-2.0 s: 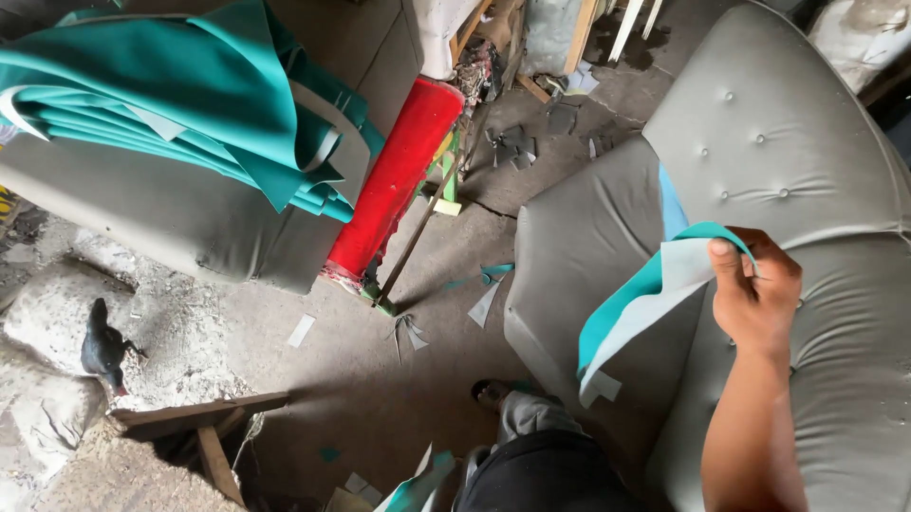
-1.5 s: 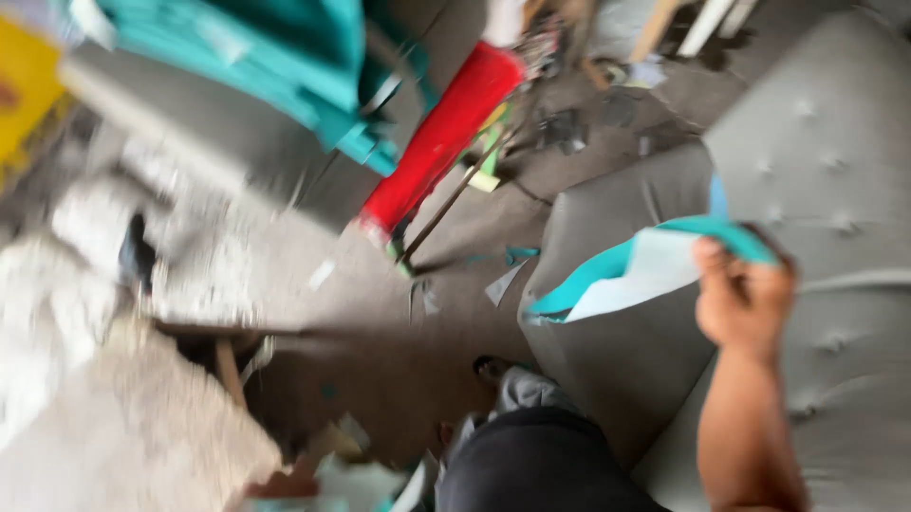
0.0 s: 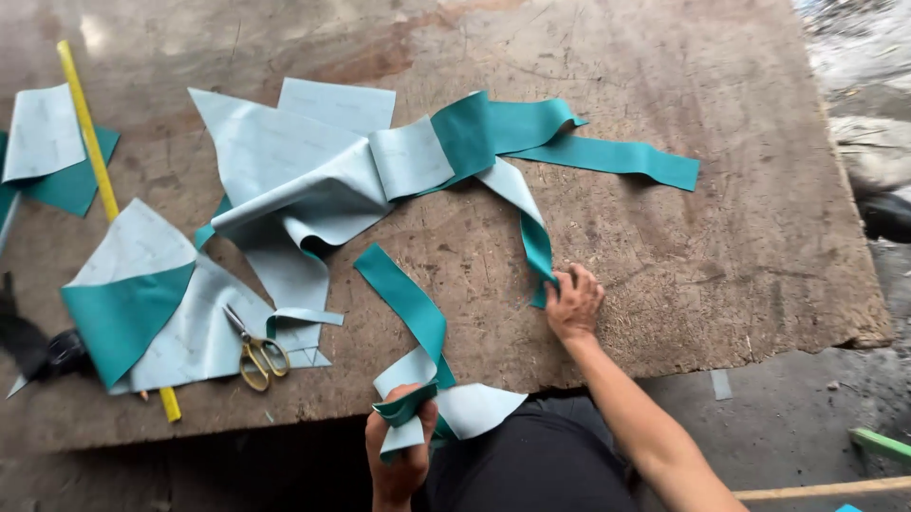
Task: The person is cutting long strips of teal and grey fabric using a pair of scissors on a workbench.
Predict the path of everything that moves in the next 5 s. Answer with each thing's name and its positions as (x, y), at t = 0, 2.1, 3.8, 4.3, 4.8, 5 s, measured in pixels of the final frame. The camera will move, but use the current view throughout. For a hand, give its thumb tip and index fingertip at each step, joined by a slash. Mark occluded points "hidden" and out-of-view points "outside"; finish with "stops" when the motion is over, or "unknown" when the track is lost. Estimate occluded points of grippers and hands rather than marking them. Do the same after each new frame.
bundle of teal and grey fabric strips: (416, 391) outside hidden hidden hidden (538, 408)
long teal and grey fabric strip: (530, 220) (498, 261) outside outside outside outside
left hand: (430, 401)/(430, 392) outside unknown
right hand: (549, 285)/(558, 273) (411, 281)/(398, 275) outside outside outside outside

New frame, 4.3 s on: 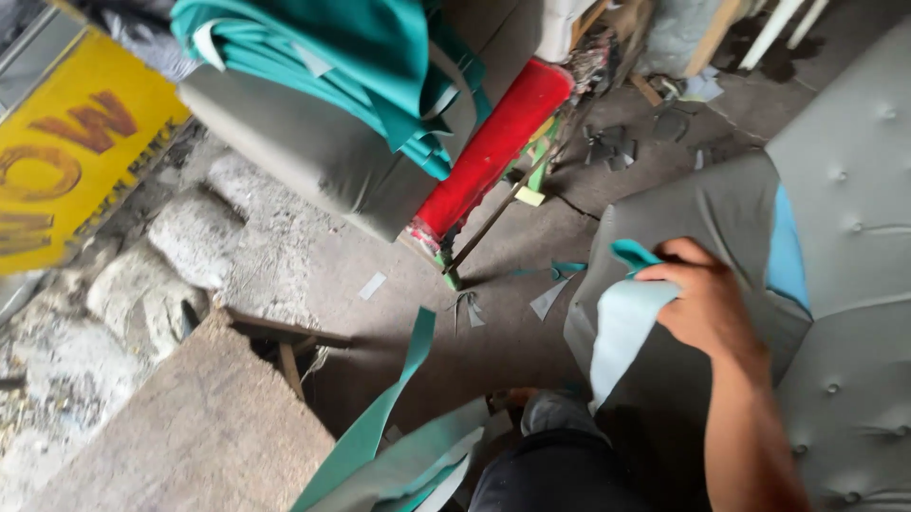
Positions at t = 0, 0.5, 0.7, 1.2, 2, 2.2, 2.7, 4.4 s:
bundle of teal and grey fabric strips: hidden hidden (431, 440) (466, 437) (493, 409) (480, 407) (493, 416) hidden
long teal and grey fabric strip: (626, 313) (587, 341) (556, 373) (554, 374) (535, 398) (526, 397) hidden hidden
right hand: (674, 295)/(640, 277) (634, 343)/(596, 333) (601, 385)/(570, 381) (582, 383)/(545, 372) (519, 397)/(522, 349) (510, 394)/(519, 368) (528, 441)/(504, 402) (545, 407)/(561, 307)

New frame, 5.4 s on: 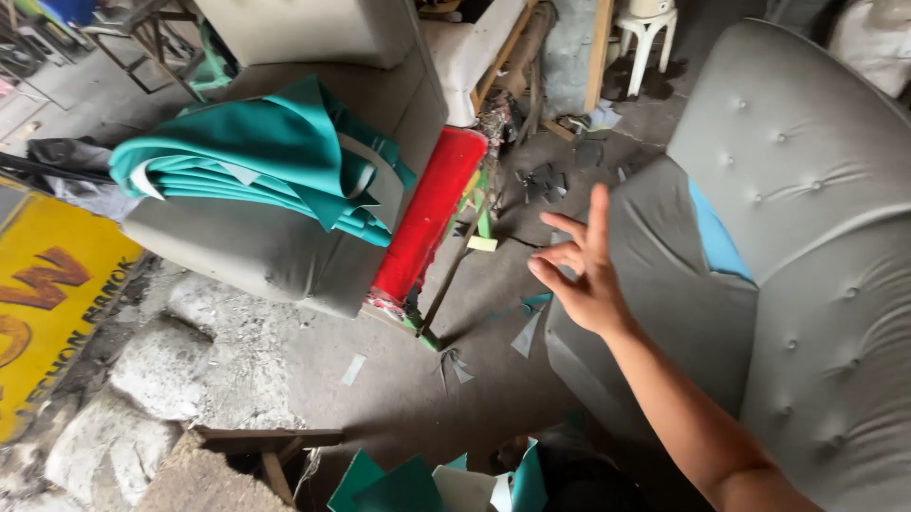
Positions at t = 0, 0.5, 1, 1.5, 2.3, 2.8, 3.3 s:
bundle of teal and grey fabric strips: hidden hidden outside (490, 463) outside outside outside
right hand: (535, 268)/(599, 195) (540, 273)/(623, 219) (553, 411)/(528, 362) (466, 407)/(440, 382) (381, 392)/(369, 382) unknown

